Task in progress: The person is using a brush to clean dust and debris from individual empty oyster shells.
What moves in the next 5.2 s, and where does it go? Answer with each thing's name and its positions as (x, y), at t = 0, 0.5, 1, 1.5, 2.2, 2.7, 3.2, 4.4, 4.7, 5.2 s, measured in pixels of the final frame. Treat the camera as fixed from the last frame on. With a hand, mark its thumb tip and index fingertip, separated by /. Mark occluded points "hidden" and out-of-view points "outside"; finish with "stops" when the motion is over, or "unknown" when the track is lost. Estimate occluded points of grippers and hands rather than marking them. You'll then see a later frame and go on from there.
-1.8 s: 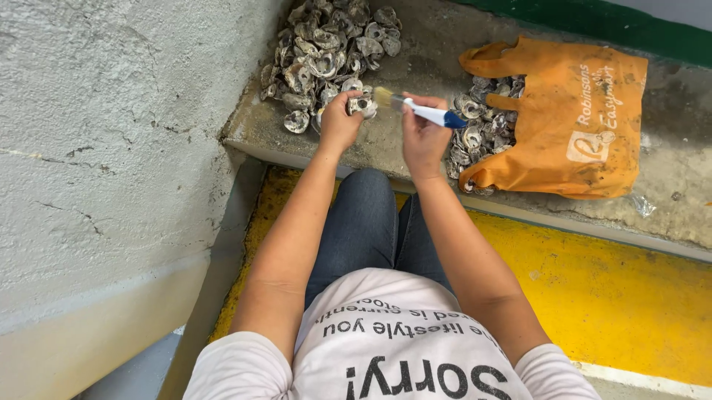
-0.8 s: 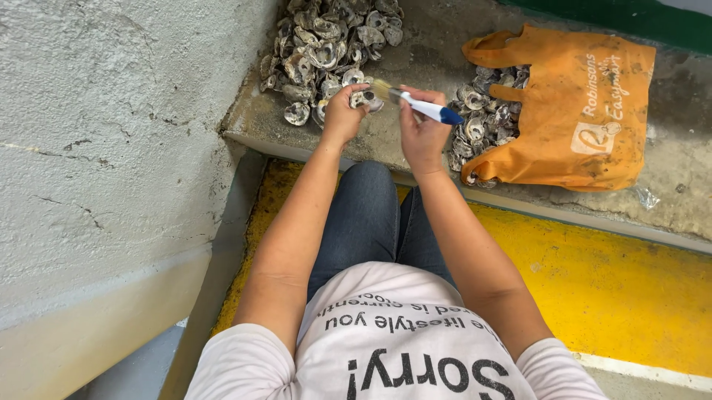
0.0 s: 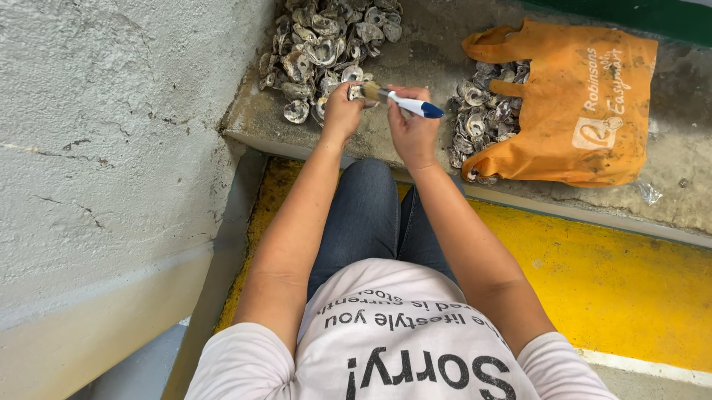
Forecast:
white and blue paintbrush: (404, 102) (433, 90) (433, 93) (420, 96) (417, 97) (403, 97) (423, 88) (424, 83) (417, 85) (430, 83)
left hand: (363, 100)/(365, 86) (358, 102)/(370, 90) (364, 100)/(359, 69) (364, 99)/(361, 72) (351, 89)/(350, 76) (364, 102)/(357, 64) (361, 103)/(360, 82) (355, 93)/(353, 87) (361, 99)/(358, 77) (351, 88)/(350, 80)
right hand: (390, 100)/(398, 96) (417, 84)/(426, 81) (419, 87)/(428, 85) (407, 93)/(417, 91) (405, 95)/(414, 90) (384, 97)/(393, 90) (407, 84)/(416, 81) (407, 80)/(418, 78) (403, 80)/(413, 78) (414, 78)/(425, 74)

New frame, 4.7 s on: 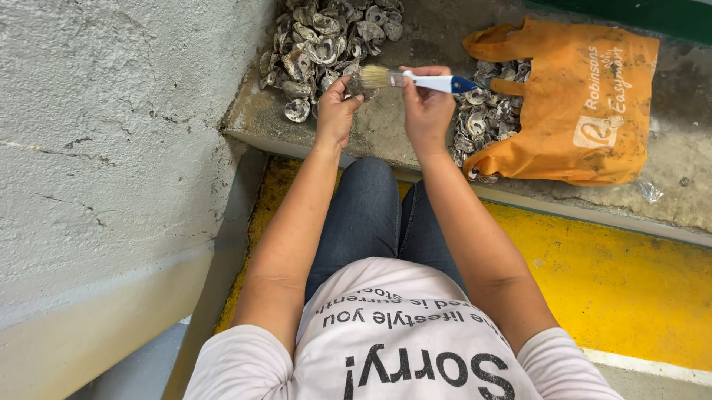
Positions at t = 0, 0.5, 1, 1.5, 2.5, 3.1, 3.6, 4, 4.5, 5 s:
white and blue paintbrush: (419, 81) (432, 80) (419, 81) (434, 80) (429, 81) (432, 81) (430, 81) (426, 80) (432, 85) (400, 101)
left hand: (363, 96)/(359, 75) (353, 85)/(351, 77) (350, 79)/(350, 75) (355, 86)/(350, 75) (353, 87)/(346, 69) (359, 97)/(356, 76) (361, 103)/(360, 83) (363, 100)/(360, 81) (356, 92)/(356, 71) (352, 78)/(361, 72)
right hand: (405, 77)/(415, 75) (416, 74)/(427, 70) (403, 77)/(416, 74) (416, 75)/(427, 72) (414, 76)/(423, 73) (417, 76)/(429, 74) (416, 76)/(426, 72) (413, 77)/(424, 73) (417, 80)/(429, 76) (387, 99)/(395, 96)

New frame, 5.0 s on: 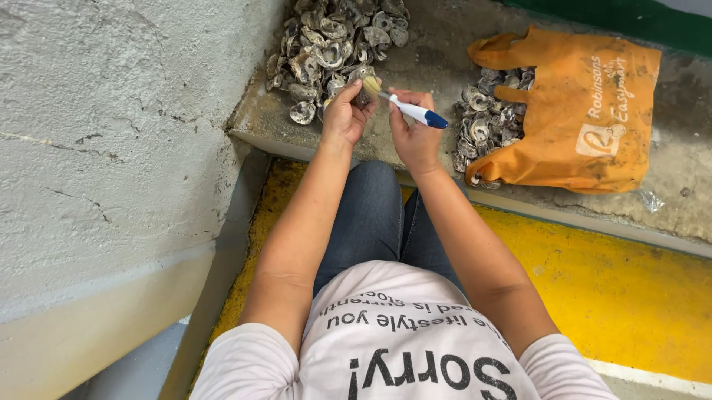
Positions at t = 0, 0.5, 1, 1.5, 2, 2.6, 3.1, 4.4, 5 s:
white and blue paintbrush: (405, 106) (433, 92) (426, 89) (439, 82) (418, 95) (422, 96) (440, 87) (421, 98) (425, 94)
larger oyster shell: (364, 89) (359, 81) (358, 84) (364, 83) (360, 88) (362, 88) (367, 88) (364, 97) (369, 103)
left hand: (357, 82)/(366, 76) (364, 89)/(350, 67) (366, 88)/(356, 73) (364, 87)/(361, 71) (354, 81)/(358, 76) (359, 86)/(364, 80) (368, 96)/(365, 89) (352, 85)/(372, 88) (359, 91)/(381, 96)
right hand: (392, 104)/(400, 100) (419, 87)/(431, 83) (413, 84)/(424, 82) (423, 77)/(435, 74) (402, 92)/(414, 87) (407, 93)/(418, 89) (427, 82)/(438, 80) (405, 96)/(414, 90) (410, 91)/(418, 86)

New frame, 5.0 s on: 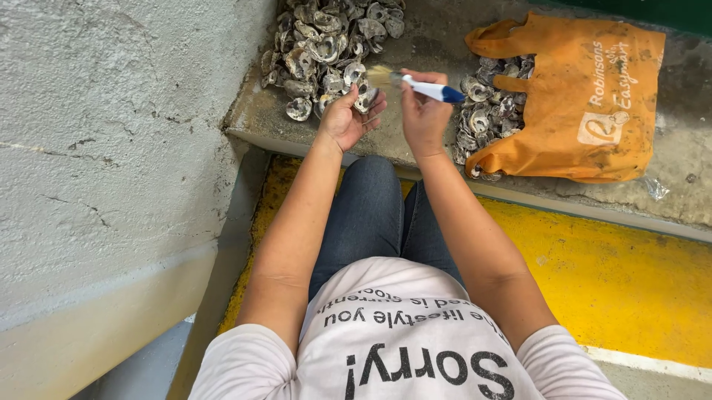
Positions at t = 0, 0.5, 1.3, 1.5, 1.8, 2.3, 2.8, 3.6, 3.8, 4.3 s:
white and blue paintbrush: (418, 86) (438, 102) (485, 121) (493, 114) (503, 82) (459, 91) (444, 101) (434, 103) (435, 98) (414, 108)
larger oyster shell: (364, 97) (342, 73) hidden hidden hidden hidden hidden hidden hidden hidden
small oyster shell: hidden hidden (452, 95) (445, 85) (428, 65) (393, 91) (389, 84) (377, 86) (377, 85) (371, 87)
left hand: (353, 85)/(375, 89) (348, 68)/(351, 59) (437, 99)/(451, 98) (441, 87)/(444, 87) (421, 72)/(421, 66) (393, 95)/(392, 88) (388, 86)/(387, 86) (373, 86)/(373, 83) stops
right hand: (403, 82)/(412, 77) (421, 100)/(430, 95) (474, 115)/(483, 113) (482, 108)/(493, 106) (490, 75)/(502, 72) (440, 85)/(453, 81) (430, 99)/(440, 94) (418, 100)/(428, 94) (420, 94)/(430, 88) (399, 104)/(408, 100)

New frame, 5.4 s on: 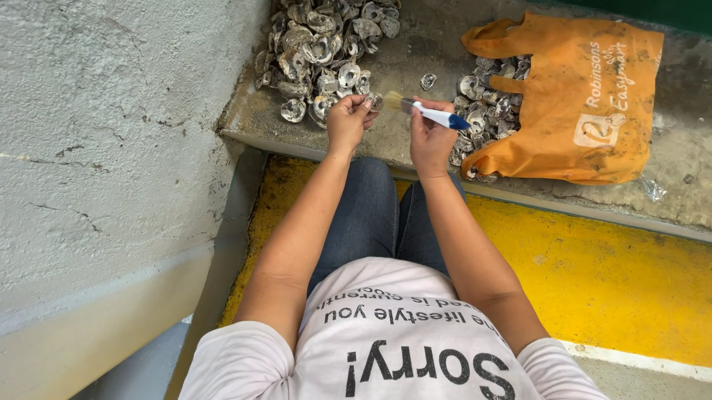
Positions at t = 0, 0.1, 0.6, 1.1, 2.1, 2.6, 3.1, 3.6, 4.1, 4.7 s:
white and blue paintbrush: (426, 112) (428, 116) (430, 112) (440, 113) (426, 105) (434, 106) (440, 97) (439, 104) (434, 101) (440, 104)
left hand: (367, 104)/(369, 100) (367, 104)/(369, 98) (367, 113)/(373, 107) (366, 117)/(375, 113) (370, 104)/(372, 70) (367, 108)/(368, 73) (370, 106)/(372, 76) (379, 109)/(384, 91) (370, 95)/(377, 84) (371, 104)/(375, 94)
right hand: (413, 108)/(423, 104) (414, 111)/(425, 108) (417, 108)/(426, 106) (424, 109)/(433, 106) (409, 104)/(419, 99) (417, 104)/(426, 98) (423, 94)/(433, 88) (423, 100)/(434, 97) (416, 96)/(427, 93) (425, 98)/(435, 96)

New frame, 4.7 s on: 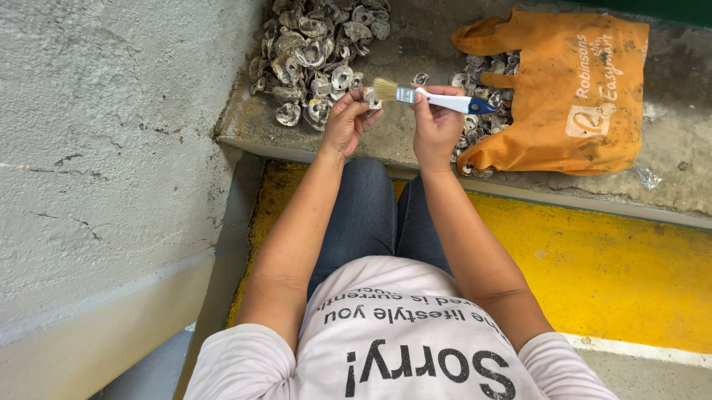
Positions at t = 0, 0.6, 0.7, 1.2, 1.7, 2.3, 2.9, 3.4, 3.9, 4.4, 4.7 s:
white and blue paintbrush: (434, 99) (440, 97) (429, 100) (425, 97) (439, 94) (431, 100) (414, 99) (423, 103) (406, 109) stops
left hand: (365, 102)/(369, 91) (368, 103)/(367, 88) (368, 103)/(369, 89) (370, 101)/(368, 88) (370, 100)/(369, 91) (359, 89)/(362, 86) stops
right hand: (419, 93)/(429, 91) (424, 92)/(435, 90) (413, 96)/(424, 94) (411, 94)/(421, 90) (421, 90)/(433, 86) (416, 96)/(426, 91) (400, 98)/(409, 93) (405, 101)/(415, 96) (395, 109)/(403, 105) (383, 113)/(392, 110) (387, 110)/(396, 105)

